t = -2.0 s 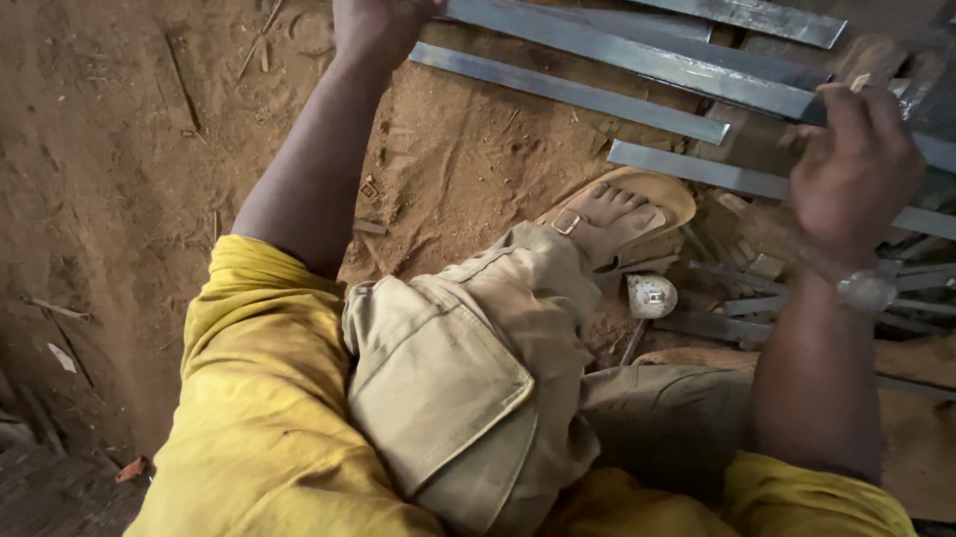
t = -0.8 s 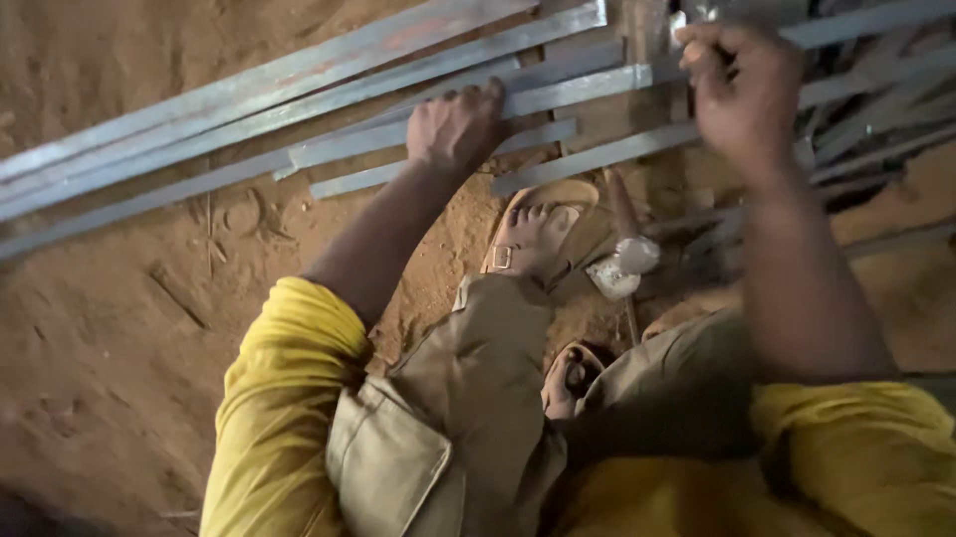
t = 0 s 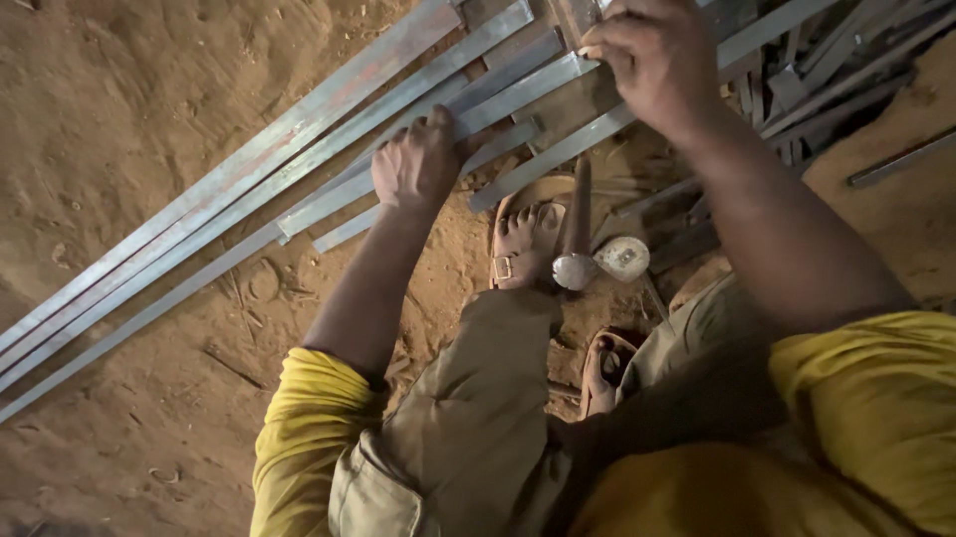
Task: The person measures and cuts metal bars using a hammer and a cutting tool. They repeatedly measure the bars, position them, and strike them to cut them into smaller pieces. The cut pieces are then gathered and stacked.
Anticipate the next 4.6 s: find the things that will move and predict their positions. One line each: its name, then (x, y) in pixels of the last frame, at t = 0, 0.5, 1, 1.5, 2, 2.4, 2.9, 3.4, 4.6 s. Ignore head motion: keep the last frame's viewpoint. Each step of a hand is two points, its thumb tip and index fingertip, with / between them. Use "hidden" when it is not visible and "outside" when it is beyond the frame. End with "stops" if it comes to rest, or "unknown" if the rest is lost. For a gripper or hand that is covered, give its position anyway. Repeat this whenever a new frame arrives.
short flat steel bars: (436, 140) (435, 143) (426, 149) (342, 164) (363, 146) (366, 142) (363, 147) (351, 145) (354, 145)
hammer with metal handle: (911, 154) (911, 154) (911, 154) (911, 154) (911, 154) outside outside (702, 120) (676, 113)
long flat steel bar: (261, 237) (261, 237) (261, 237) (261, 237) (261, 237) (261, 237) (261, 237) (261, 237) (294, 223)
small piece of chalk: (586, 52) (581, 53) (598, 136) hidden hidden hidden hidden hidden hidden
left hand: (486, 140)/(438, 127) (483, 144)/(439, 132) (477, 146)/(435, 135) (399, 167)/(353, 146) (427, 128)/(375, 107) (426, 128)/(378, 121) (419, 130)/(374, 117) stops
right hand: (598, 39)/(597, 42) (596, 44)/(598, 52) (612, 131)/(605, 134) (657, 225)/(665, 219) (948, 81)/outside outside (952, 159)/(910, 188) (733, 219)/(730, 228) (722, 215)/(727, 223)

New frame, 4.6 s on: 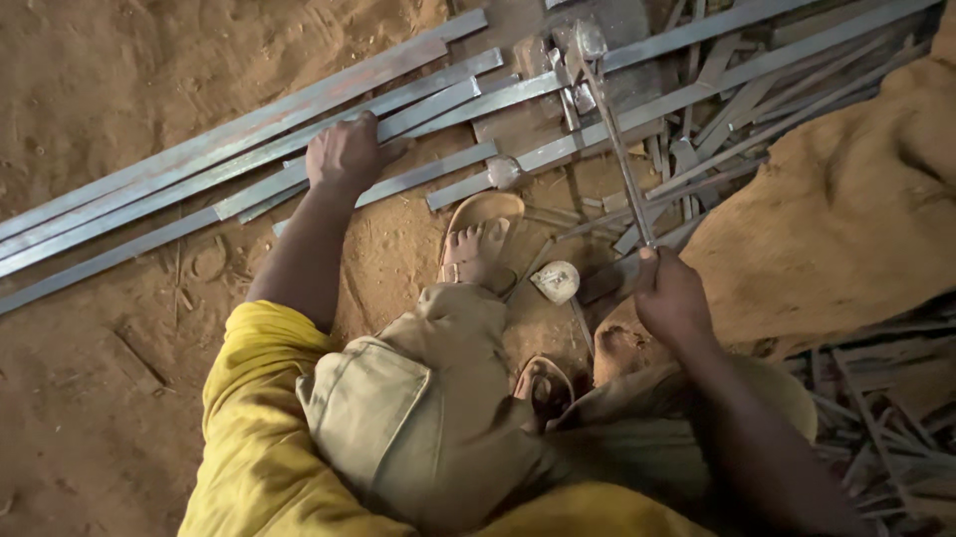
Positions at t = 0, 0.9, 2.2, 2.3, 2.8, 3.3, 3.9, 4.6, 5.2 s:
short flat steel bars: (350, 148) (346, 156) (348, 155) (348, 156) (354, 165) (350, 160) (345, 162) (348, 162) (354, 168)
hammer with metal handle: (617, 143) (606, 139) (606, 136) (606, 138) (600, 134) (627, 139) (609, 142) (609, 138) (598, 140)
long flat steel bar: (284, 188) (276, 194) (274, 196) (275, 197) (274, 198) (284, 198) (283, 206) (277, 207) (272, 213)
left hand: (410, 146)/(366, 132) (375, 159)/(365, 141) (391, 153)/(370, 143) (392, 153)/(370, 143) (414, 162)/(381, 156) (394, 155)/(378, 146) (382, 156)/(371, 147) (395, 164)/(375, 150) (397, 167)/(380, 161)

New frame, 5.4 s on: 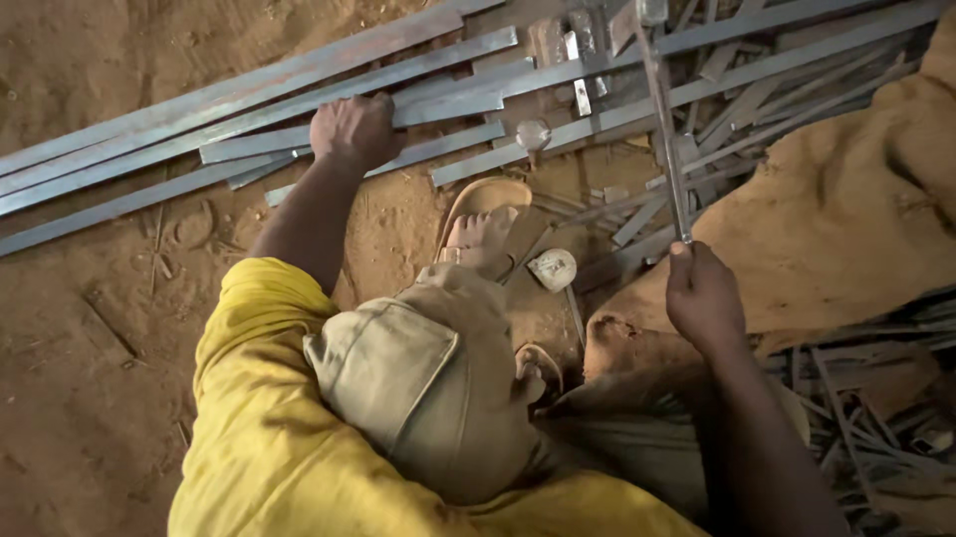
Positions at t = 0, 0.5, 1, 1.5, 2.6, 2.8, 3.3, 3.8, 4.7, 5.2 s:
hammer with metal handle: (665, 119) (637, 127) (639, 124) (641, 123) (638, 125) (638, 122) (639, 125) (642, 124) (655, 134) (633, 127)
left hand: (411, 133)/(381, 114) (408, 119)/(391, 105) (408, 118)/(390, 106) (413, 123)/(389, 107) (403, 116)/(388, 98) (402, 117)/(387, 98) (409, 117)/(388, 100) (408, 120)/(388, 103) (394, 128)/(382, 110) (395, 123)/(380, 111)
right hand: (675, 245)/(678, 264) (656, 243)/(661, 261) (659, 244)/(665, 263) (660, 242)/(668, 265) (659, 243)/(664, 261) (659, 246)/(666, 265) (660, 246)/(667, 265) (660, 246)/(669, 264) (668, 255)/(674, 268) (649, 248)/(659, 260)

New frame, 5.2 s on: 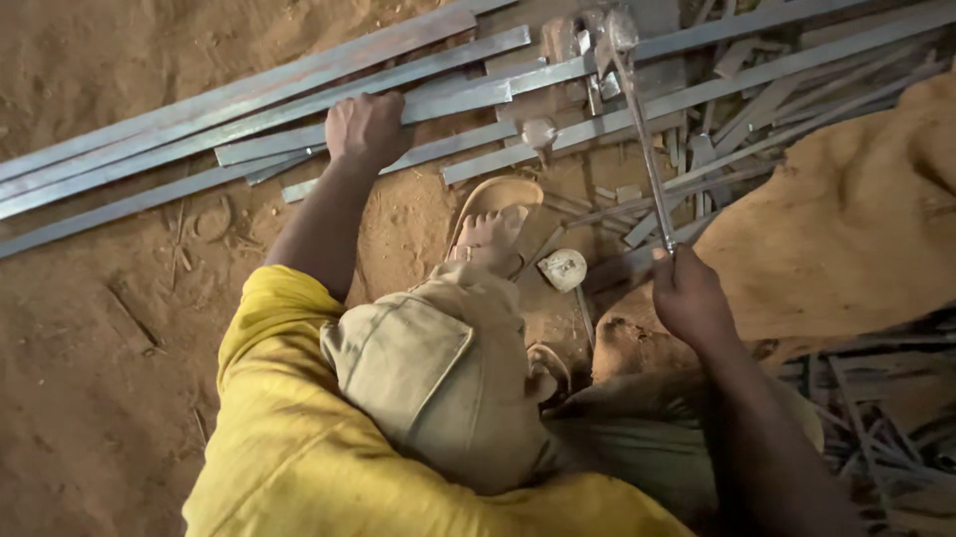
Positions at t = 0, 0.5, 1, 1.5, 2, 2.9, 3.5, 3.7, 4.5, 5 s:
short flat steel bars: (364, 122) (361, 143) (361, 136) (357, 142) (338, 213) (340, 194) (345, 187) (345, 182) (378, 177) (373, 217)
hammer with metal handle: (642, 131) (637, 139) (641, 134) (637, 136) (744, 142) hidden hidden hidden hidden hidden
long flat steel bar: (296, 154) (386, 128) stops
left hand: (407, 128)/(393, 116) (393, 143)/(389, 136) (388, 139)/(389, 134) (387, 146)/(382, 144) (362, 202)/(355, 199) (381, 206)/(348, 149) (372, 201)/(327, 146) (368, 200)/(331, 148) (380, 207)/(365, 155) (365, 240)/(368, 218)
right hand: (658, 250)/(669, 263) (655, 251)/(664, 255) (658, 249)/(668, 269) (660, 243)/(669, 262) (714, 215)/(706, 226) (645, 193)/(661, 172) (616, 204)/(620, 186) (616, 206)/(621, 186) (598, 207)/(595, 190) (589, 213)/(587, 200)

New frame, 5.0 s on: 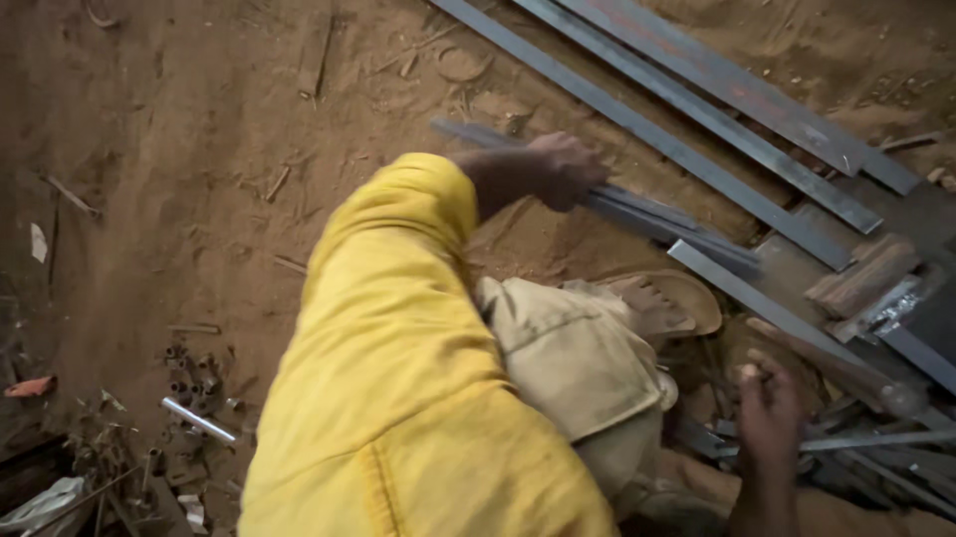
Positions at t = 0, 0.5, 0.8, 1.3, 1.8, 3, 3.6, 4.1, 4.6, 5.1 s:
short flat steel bars: (595, 194) (530, 208) (569, 224) (470, 87) (404, 179) (361, 201) (350, 181) (359, 201) (358, 199) (352, 195)
left hand: (571, 204)/(588, 190) (500, 242)/(498, 221) (497, 269)/(514, 234) (500, 121)/(495, 92) (422, 164)/(405, 154) (387, 194)/(363, 187) (373, 180)/(354, 169) (378, 209)/(359, 183) (380, 206)/(362, 187) (372, 198)/(356, 180)
right hand: (752, 368)/(756, 355) (863, 421)/(858, 388) (892, 395)/(881, 369) (866, 366)/(847, 355) (848, 323)/(827, 323) unknown

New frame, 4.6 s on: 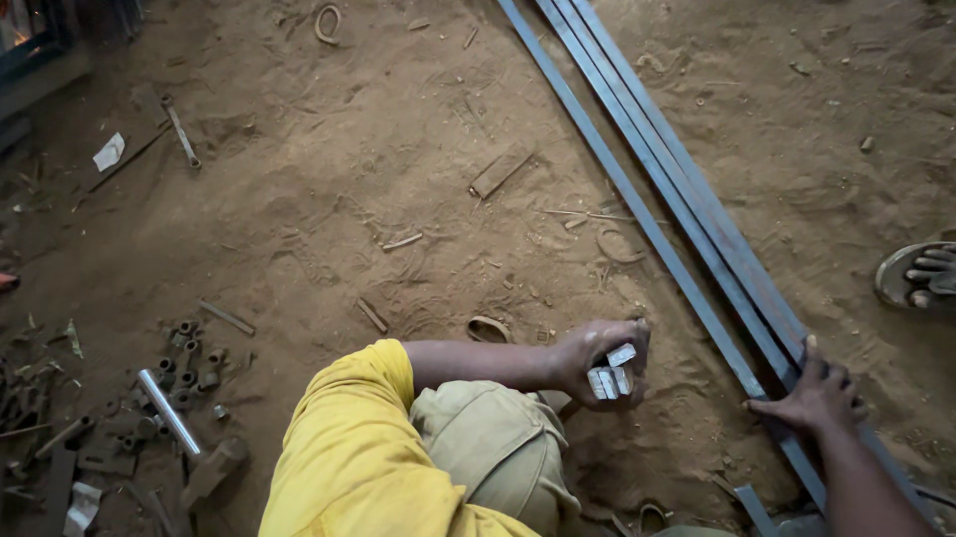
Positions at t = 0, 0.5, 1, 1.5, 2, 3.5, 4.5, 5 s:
right hand: (745, 404)/(817, 334) (748, 402)/(819, 334) (748, 411)/(824, 343) (759, 415)/(835, 343) (758, 411)/(833, 341) (752, 407)/(825, 338) (750, 408)/(818, 336) (744, 412)/(814, 340)

